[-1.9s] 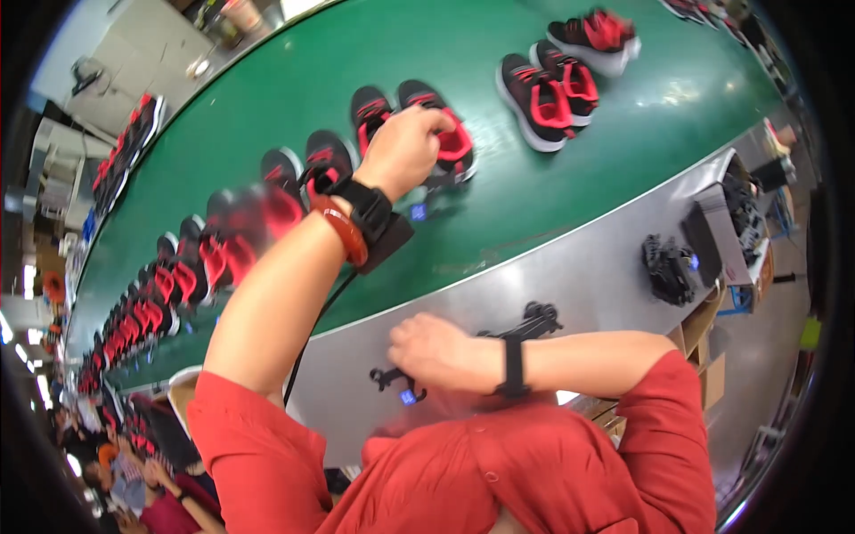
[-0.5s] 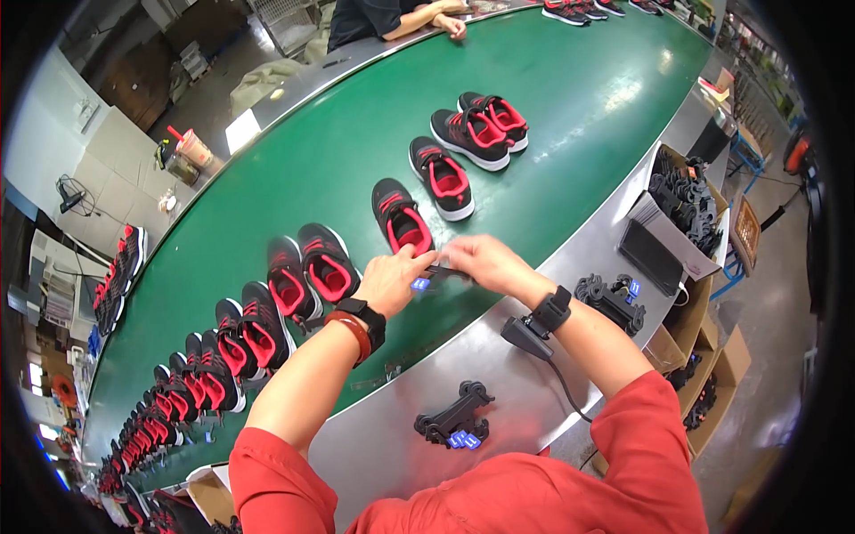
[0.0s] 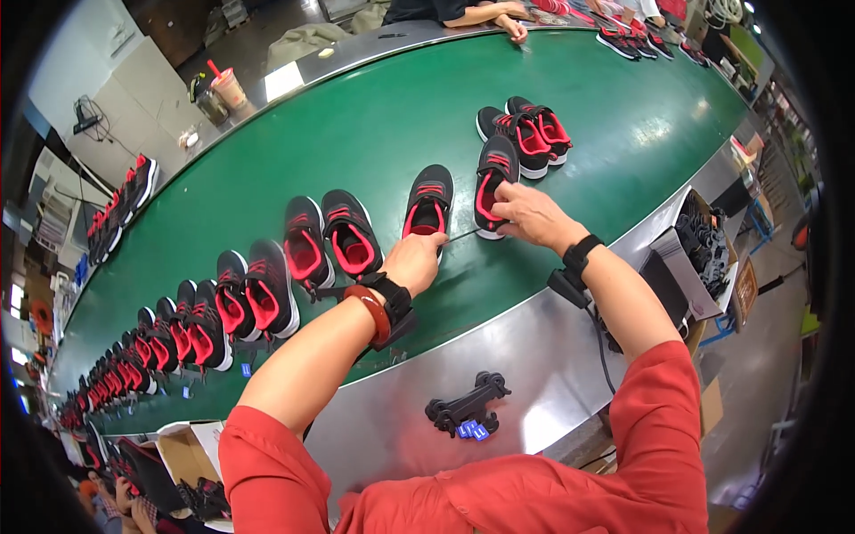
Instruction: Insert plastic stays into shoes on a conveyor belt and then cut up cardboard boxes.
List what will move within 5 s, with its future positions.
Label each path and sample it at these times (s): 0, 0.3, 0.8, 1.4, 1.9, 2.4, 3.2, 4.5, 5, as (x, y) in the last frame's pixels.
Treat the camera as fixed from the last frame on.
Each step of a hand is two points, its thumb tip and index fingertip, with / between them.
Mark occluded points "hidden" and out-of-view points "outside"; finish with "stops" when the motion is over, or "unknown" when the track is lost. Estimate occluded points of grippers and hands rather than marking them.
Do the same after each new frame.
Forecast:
black and red sneaker: (427, 210) (420, 209) (408, 206) (400, 209) (397, 210) (397, 210) (397, 210) (397, 210) hidden
black and red sneaker: (496, 184) (486, 193) (456, 214) (451, 222) (440, 205) (440, 205) (440, 205) (440, 205) hidden
black and red sneaker: (514, 140) (514, 140) (514, 140) (514, 140) (501, 142) (493, 138) (482, 160) (508, 189) hidden
black and red sneaker: (541, 128) (541, 128) (541, 128) (541, 128) (541, 128) (541, 128) (532, 137) (535, 177) hidden
black plastic shoe hanger with blue tag: (461, 236) (456, 236) (435, 265) (412, 295) hidden hidden hidden hidden hidden
black plastic shoe hanger with blue tag: hidden hidden hidden (471, 402) (540, 180) (526, 201) (510, 203) (524, 227) hidden
left hand: (430, 253)/(443, 237) (428, 252)/(439, 244) (411, 271)/(441, 246) (435, 244)/(456, 225) (501, 183)/(509, 158) (500, 188)/(501, 179) (484, 220)/(491, 211) (525, 317)/(548, 286) (533, 410)/(573, 340)
right hand: (503, 231)/(501, 216) (491, 235)/(490, 219) (481, 250)/(463, 227) (495, 392)/(485, 380) (555, 187)/(547, 177) (542, 204)/(532, 199) (538, 192)/(536, 182) (621, 372)/(615, 387) (508, 415)/(501, 417)

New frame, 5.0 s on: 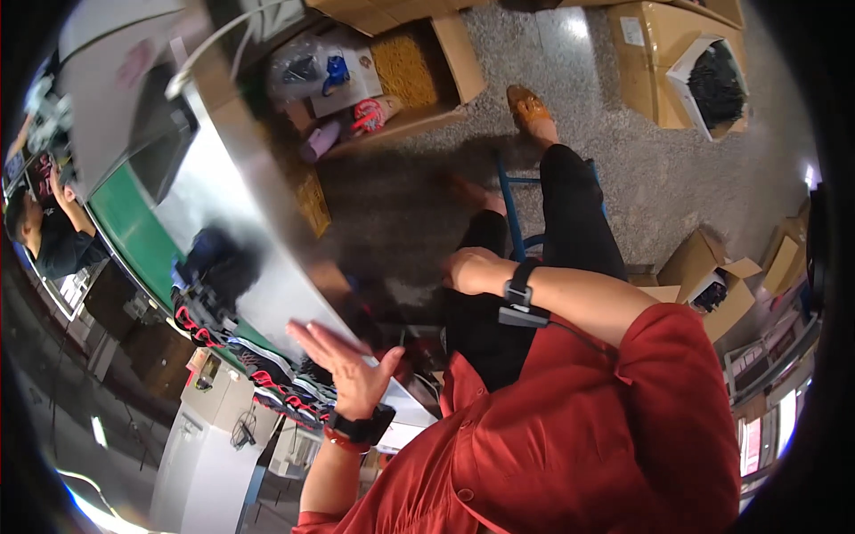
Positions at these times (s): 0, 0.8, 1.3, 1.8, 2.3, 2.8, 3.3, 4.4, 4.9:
red and yellow scissors: hidden hidden hidden hidden (477, 263) (729, 332) (782, 310) (793, 329) (775, 313)
left hand: (400, 347)/(309, 322) (384, 380)/(356, 340) (402, 355)/(322, 344) (401, 345)/(322, 332) (381, 308)/(318, 295) (712, 296)/(698, 235) (784, 318)/(784, 302) unknown
right hand: (447, 284)/(454, 277) (396, 327)/(395, 327) (378, 371)/(373, 368) (356, 377)/(350, 374) (492, 266)/(497, 257) (710, 358)/(714, 329) (764, 334)/(764, 318) (793, 335)/(786, 332) (778, 315)/(772, 310)

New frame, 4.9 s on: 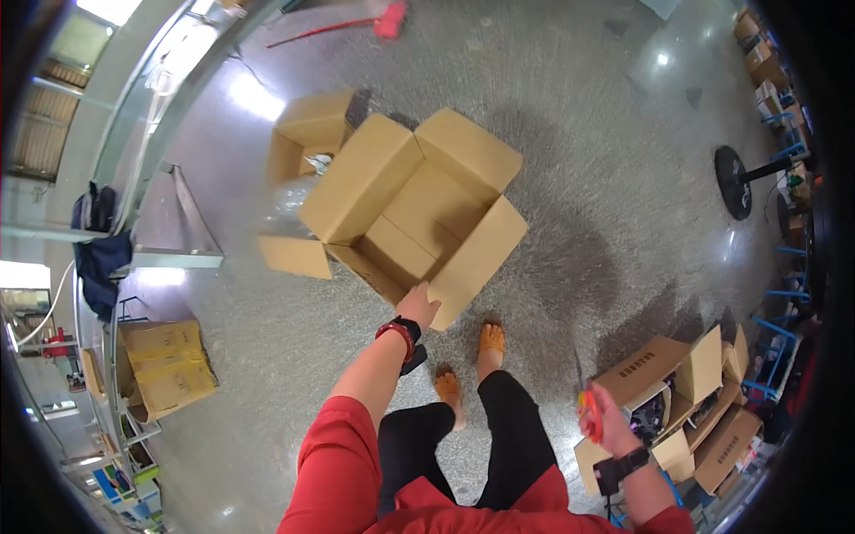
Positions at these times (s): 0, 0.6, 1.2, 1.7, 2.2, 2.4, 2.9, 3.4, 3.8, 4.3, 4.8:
red and yellow scissors: (586, 398) (578, 252) (564, 240) (435, 211) (424, 201) (432, 211) (487, 303) (503, 333) (505, 335) (508, 342) (495, 248)
large empty cardboard box: (417, 214) (450, 180) (454, 211) (440, 248) (443, 249) (439, 250) (445, 247) (451, 250) (456, 256) (459, 260) (451, 267)
left hand: (438, 300)/(425, 282) (457, 219)/(456, 209) (394, 252)/(405, 249) (425, 266)/(403, 232) (430, 267)/(407, 234) (429, 267)/(406, 233) (421, 266)/(401, 231) (414, 263)/(398, 228) (453, 289)/(464, 271) (464, 292)/(466, 276) (449, 309)/(449, 292)
right hand: (583, 411)/(586, 386) (579, 254)/(583, 243) (559, 246)/(565, 229) (432, 216)/(432, 210) (419, 203)/(422, 206) (426, 213)/(430, 217) (485, 306)/(488, 302) (505, 338)/(506, 328) (508, 338)/(508, 332) (510, 348)/(512, 339) (494, 259)/(499, 239)

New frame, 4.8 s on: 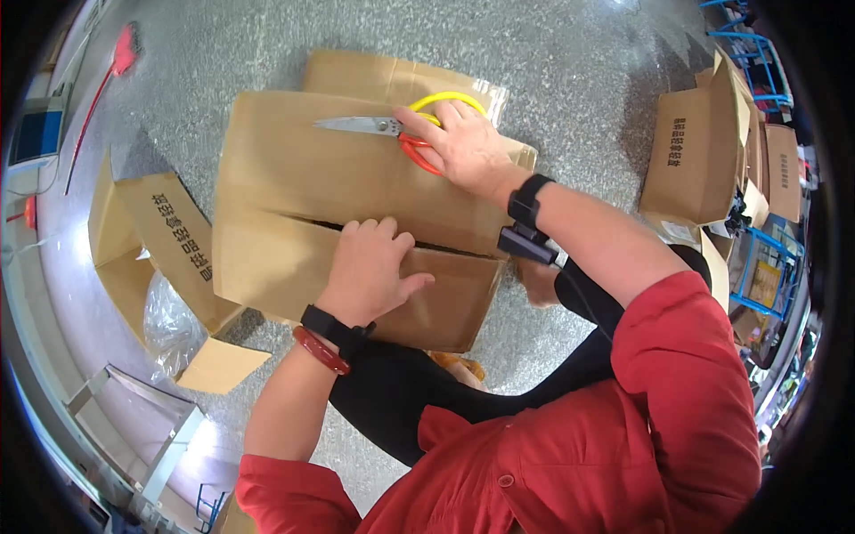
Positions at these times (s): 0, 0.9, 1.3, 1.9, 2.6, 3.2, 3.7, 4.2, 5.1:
red and yellow scissors: (405, 128) (432, 53) (493, 111) (430, 70) (398, 123) (442, 93) (516, 109) (519, 128) (329, 211)
large empty cardboard box: (371, 214) (317, 231) (273, 140) (308, 138) (359, 187) (346, 190) (349, 190) (332, 195) (316, 246)
left hand: (425, 279)/(400, 256) (348, 391)/(347, 386) (150, 286)/(150, 263) (277, 106)/(263, 125) (463, 173)/(429, 179) (460, 182)/(425, 192) (457, 192)/(423, 200) (427, 193)/(395, 204) (460, 235)/(440, 233)
right hand: (418, 147)/(399, 111) (445, 70)/(434, 34) (498, 130)/(483, 107) (440, 87)/(424, 57) (376, 112)/(359, 108) (463, 100)/(426, 78) (552, 104)/(505, 99) (539, 130)/(527, 137) (337, 195)/(304, 177)

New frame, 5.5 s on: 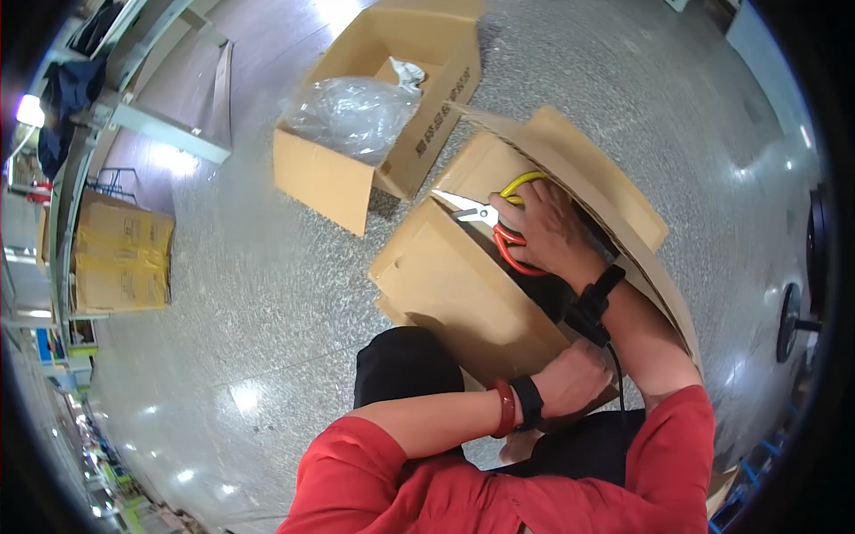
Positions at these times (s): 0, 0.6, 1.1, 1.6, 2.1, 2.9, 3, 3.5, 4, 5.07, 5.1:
red and yellow scissors: (497, 216) (462, 208) (576, 244) (610, 243) (713, 257) (688, 332) (684, 343) (756, 300) (757, 277) (661, 282) (655, 272)
large empty cardboard box: (514, 260) (521, 265) (526, 251) (600, 231) (688, 242) (662, 255) (659, 254) (723, 287) (710, 311) (611, 197) (607, 195)
left hand: (592, 391)/(589, 378) (597, 414)/(589, 407) (579, 380)/(583, 368) (548, 364)/(555, 359) (525, 303)/(534, 301) (541, 221)/(567, 162) (541, 210)/(564, 164) (548, 135)/(617, 160) (533, 281)/(569, 235) (512, 272)/(535, 262) (509, 273)/(531, 263)
right hand: (515, 244)/(500, 199) (484, 213)/(457, 196) (575, 266)/(572, 229) (615, 261)/(609, 237) (696, 278)/(710, 243) (677, 344)/(696, 323) (677, 352)/(692, 332) (747, 313)/(764, 301) (750, 290)/(765, 274) (650, 299)/(668, 279) (646, 288)/(664, 266)

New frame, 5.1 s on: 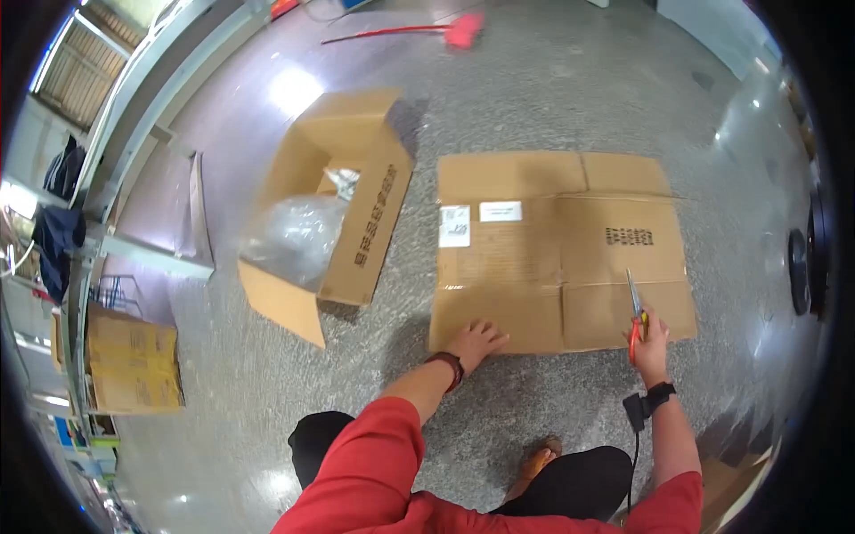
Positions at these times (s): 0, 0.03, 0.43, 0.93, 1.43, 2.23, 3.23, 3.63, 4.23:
red and yellow scissors: (637, 318) (628, 310) (586, 306) (565, 245) (484, 248) (343, 177) (405, 376) (417, 356) (419, 259)
large empty cardboard box: (561, 254) (556, 253) (542, 258) stops
narrow cardboard box with yellow tape: (327, 214) (327, 214) (322, 211) (326, 200) (377, 281) (351, 284) (371, 286) (354, 290) (350, 285)
left hand: (479, 351)/(500, 336) (477, 352)/(497, 337) (357, 236)/(342, 237) (243, 235)/(256, 223) (294, 303)/(289, 295) (367, 295)/(335, 255) (353, 278)/(331, 251) (365, 327)/(370, 305) (368, 337)/(374, 314)
right hand: (629, 339)/(645, 313) (621, 330)/(637, 302) (578, 324)/(589, 294) (552, 267)/(565, 237) (496, 264)/(483, 236) (346, 180)/(344, 177) (420, 405)/(397, 366) (434, 377)/(415, 336) (427, 278)/(417, 247)

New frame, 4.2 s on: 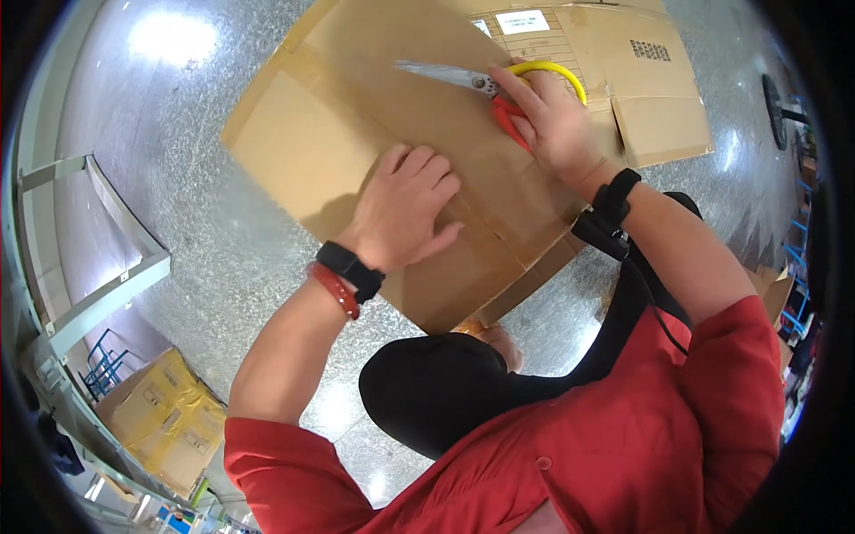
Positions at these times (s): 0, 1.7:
red and yellow scissors: (496, 88) (355, 110)
narrow cardboard box with yellow tape: (407, 160) (344, 212)
left hand: (453, 226)/(450, 188) (335, 201)/(330, 234)
right hand: (511, 112)/(494, 70) (374, 124)/(356, 101)

